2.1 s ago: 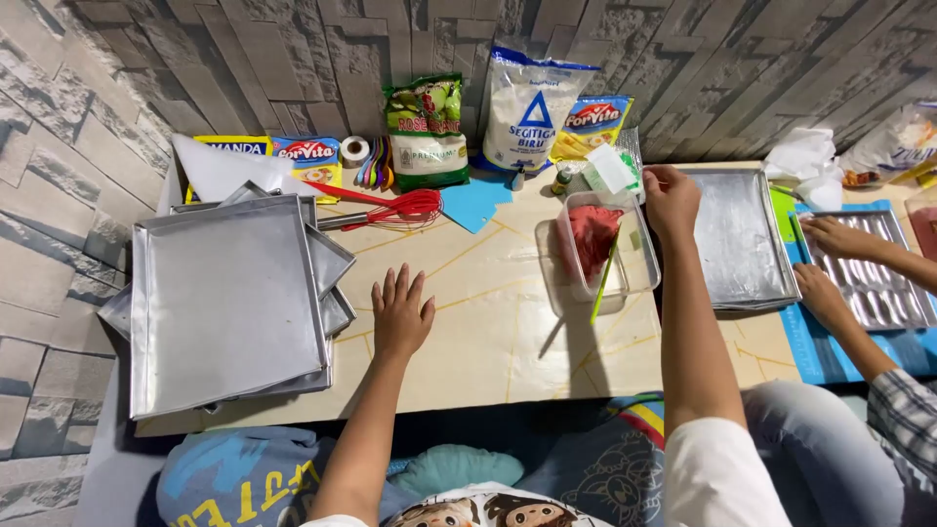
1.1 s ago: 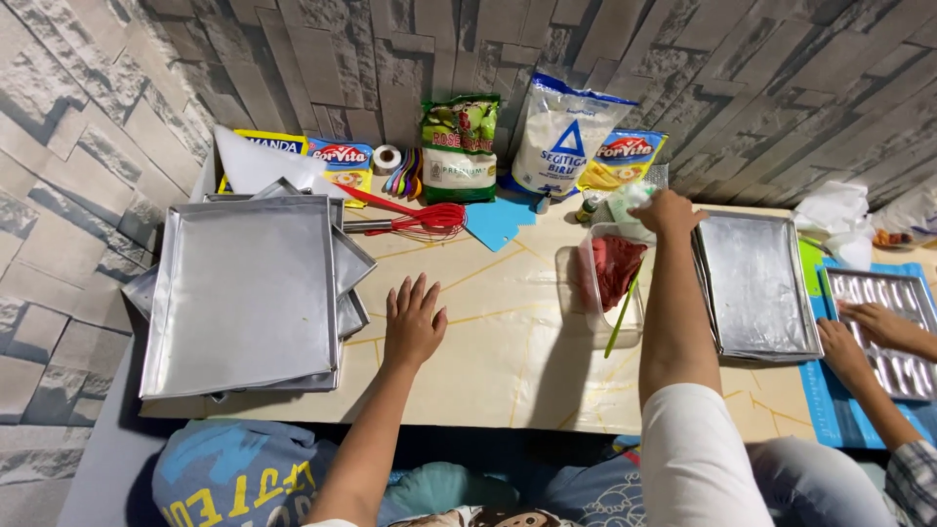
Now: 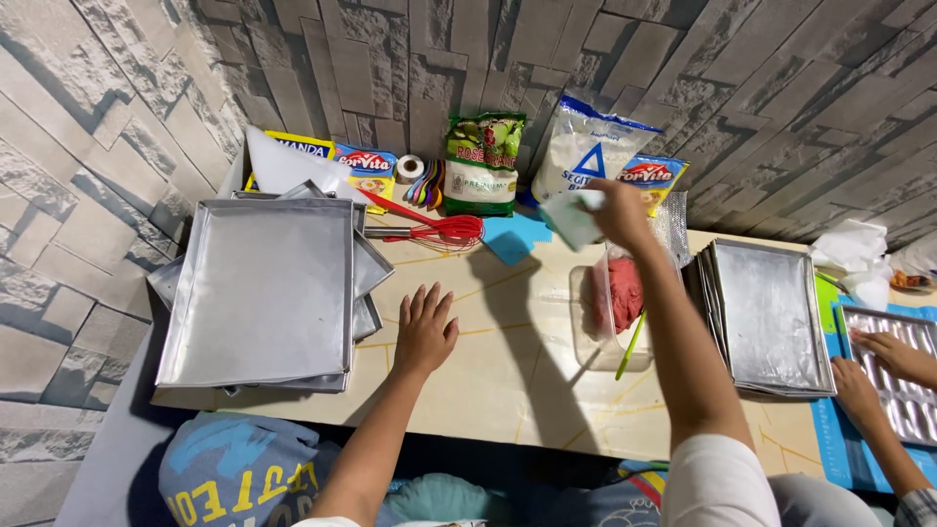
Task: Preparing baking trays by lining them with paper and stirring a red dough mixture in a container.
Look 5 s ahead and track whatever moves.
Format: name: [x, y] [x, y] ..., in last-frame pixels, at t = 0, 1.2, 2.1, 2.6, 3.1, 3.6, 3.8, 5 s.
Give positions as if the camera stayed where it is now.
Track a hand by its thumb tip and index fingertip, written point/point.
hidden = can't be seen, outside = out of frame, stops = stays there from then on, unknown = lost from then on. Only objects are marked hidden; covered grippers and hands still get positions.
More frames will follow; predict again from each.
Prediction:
shallow metal baking tray: [261, 291] [261, 291] [268, 292] [417, 342] [474, 377] [476, 362] stops
green and white tissue pack: [570, 218] [519, 239] stops
white tissue sheet: hidden [540, 253] [527, 366] [575, 360] [601, 362] [525, 366] [520, 374] [509, 350]
left hand: [455, 320]/[451, 295] [449, 326]/[447, 300] [176, 335]/[165, 345] [311, 379]/[316, 380] [398, 409]/[393, 385] [416, 402]/[409, 373] [412, 386]/[405, 359] [416, 363]/[414, 336]
right hand: [592, 207]/[580, 189] [567, 258]/[561, 251] [565, 356]/[556, 353] [608, 361]/[595, 354] [630, 372]/[616, 359] [513, 402]/[509, 366] [481, 412]/[505, 375] [513, 349]/[507, 325]

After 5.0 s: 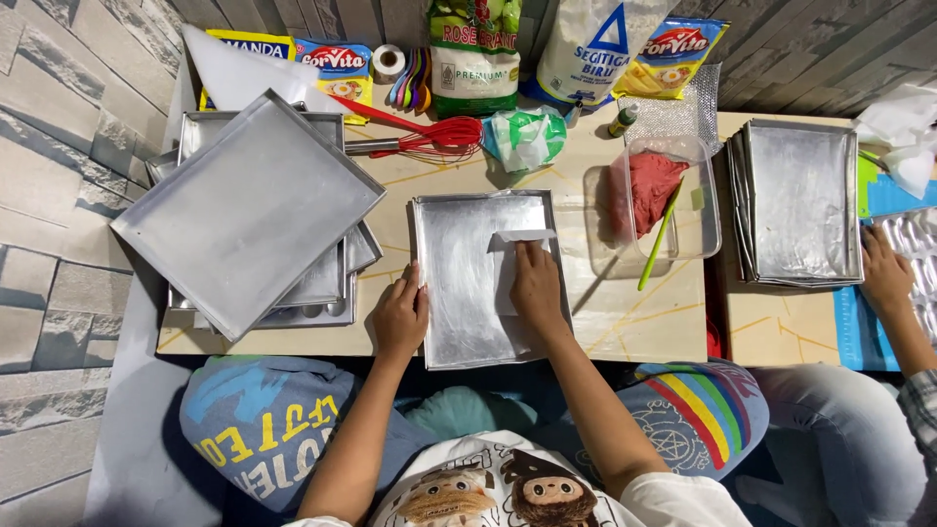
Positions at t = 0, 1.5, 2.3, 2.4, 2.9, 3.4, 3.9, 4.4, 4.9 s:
white tissue sheet: [520, 266] [443, 244] [478, 330] [483, 319] stops
right hand: [524, 265]/[517, 240] [417, 263]/[419, 223] [469, 338]/[461, 315] [502, 293]/[497, 282] [516, 261]/[518, 262] [628, 278]/[632, 288] [533, 310]/[539, 300] [596, 276]/[629, 270] [605, 288]/[617, 281]

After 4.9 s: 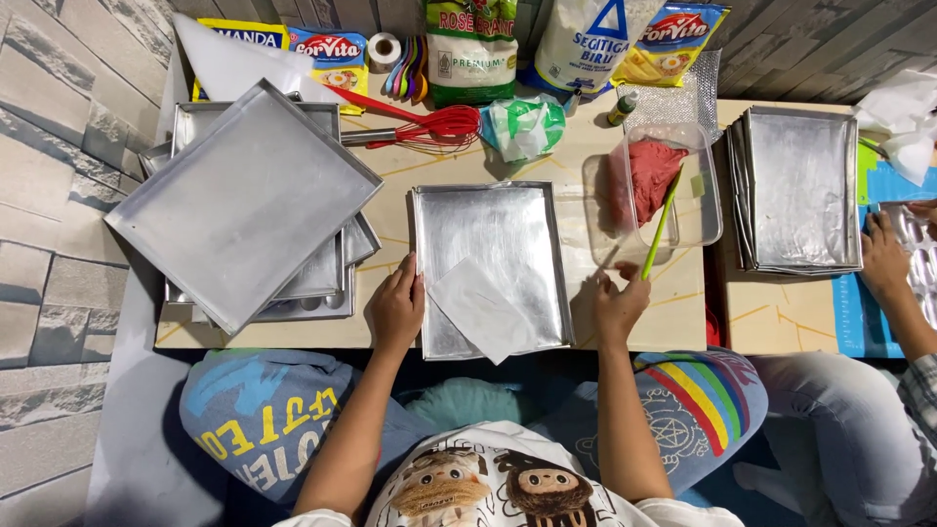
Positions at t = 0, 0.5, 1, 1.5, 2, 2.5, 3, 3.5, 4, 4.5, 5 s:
white tissue sheet: [482, 309] [474, 306] [529, 260] [525, 207] [507, 213] [500, 220] [500, 220] [500, 220] [500, 220] [475, 207] [443, 250]
right hand: [604, 276]/[616, 269] [456, 329]/[452, 292] [489, 280]/[523, 245] [492, 215]/[521, 186] [464, 217]/[486, 183] [544, 209]/[549, 214] [605, 247]/[608, 244] [622, 244]/[607, 262] [582, 255]/[583, 250] [460, 229]/[464, 191] [426, 270]/[413, 233]

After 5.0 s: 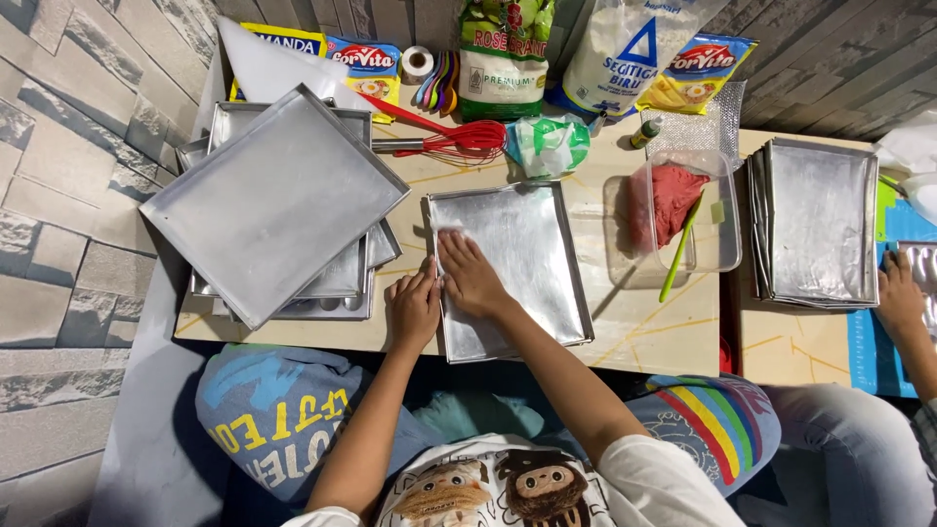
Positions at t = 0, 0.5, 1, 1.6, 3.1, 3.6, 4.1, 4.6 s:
white tissue sheet: [461, 261] [486, 345] [518, 328] [564, 260] [570, 294] [564, 213] [557, 202] [539, 205]
left hand: [438, 282]/[435, 257] [441, 281]/[439, 258] [444, 284]/[440, 260] [458, 267]/[445, 237] stops
right hand: [444, 279]/[433, 242] [475, 363]/[448, 341] [530, 371]/[509, 347] [526, 291]/[558, 259] [514, 327]/[558, 296] [515, 237]/[555, 213] [518, 226]/[552, 197] [503, 206]/[529, 179]

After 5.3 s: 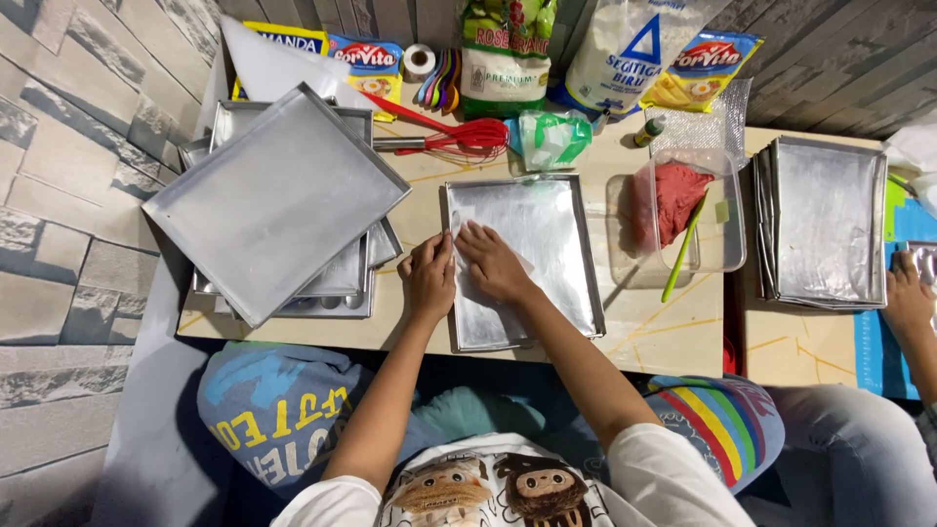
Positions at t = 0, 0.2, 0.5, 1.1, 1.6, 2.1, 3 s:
shallow metal baking tray: [520, 261] [521, 259] [520, 259] [520, 264] [514, 245] [529, 248] [503, 292]
white tissue sheet: [476, 249] [484, 286] [488, 321] [605, 305] [586, 310] [595, 295] [596, 283]
left hand: [453, 259]/[451, 233] [452, 259]/[451, 231] [452, 257]/[449, 232] [460, 266]/[448, 263] [464, 274]/[436, 228] [500, 306]/[546, 292] [444, 277]/[429, 249]
right hand: [474, 266]/[450, 236] [482, 310]/[453, 283] [490, 340]/[475, 332] [610, 294]/[602, 286] [584, 293]/[579, 275] [592, 291]/[591, 278] [602, 292]/[598, 271]

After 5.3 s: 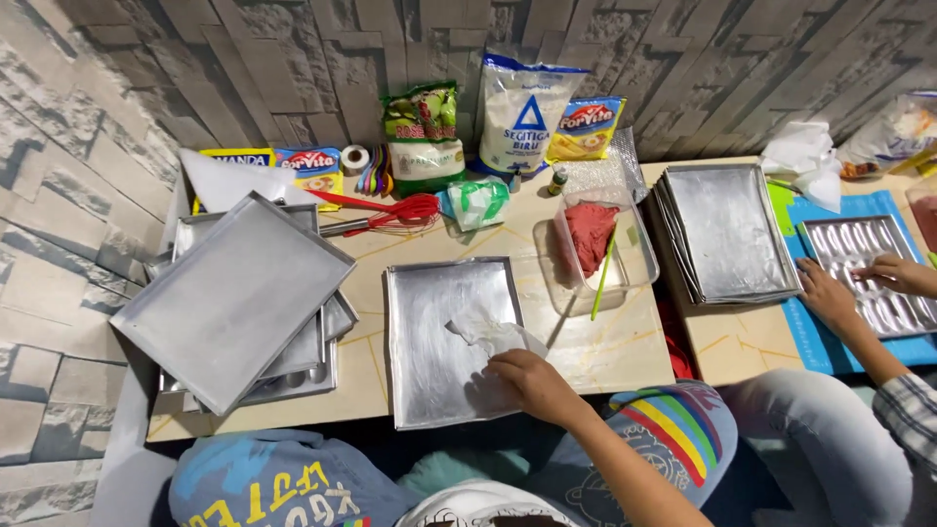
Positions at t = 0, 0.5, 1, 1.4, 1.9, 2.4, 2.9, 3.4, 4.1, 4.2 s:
white tissue sheet: [495, 337] [490, 335] [497, 304] [476, 298] [422, 294] [419, 363] [457, 403] [516, 398] [493, 302] [488, 287]
right hand: [500, 378]/[486, 372] [473, 366]/[470, 337] [457, 322]/[486, 297] [443, 306]/[477, 273] [409, 323]/[410, 289] [415, 385]/[393, 360] [461, 425]/[449, 423] [513, 427]/[511, 404] [455, 344]/[484, 304] [449, 323]/[478, 286]

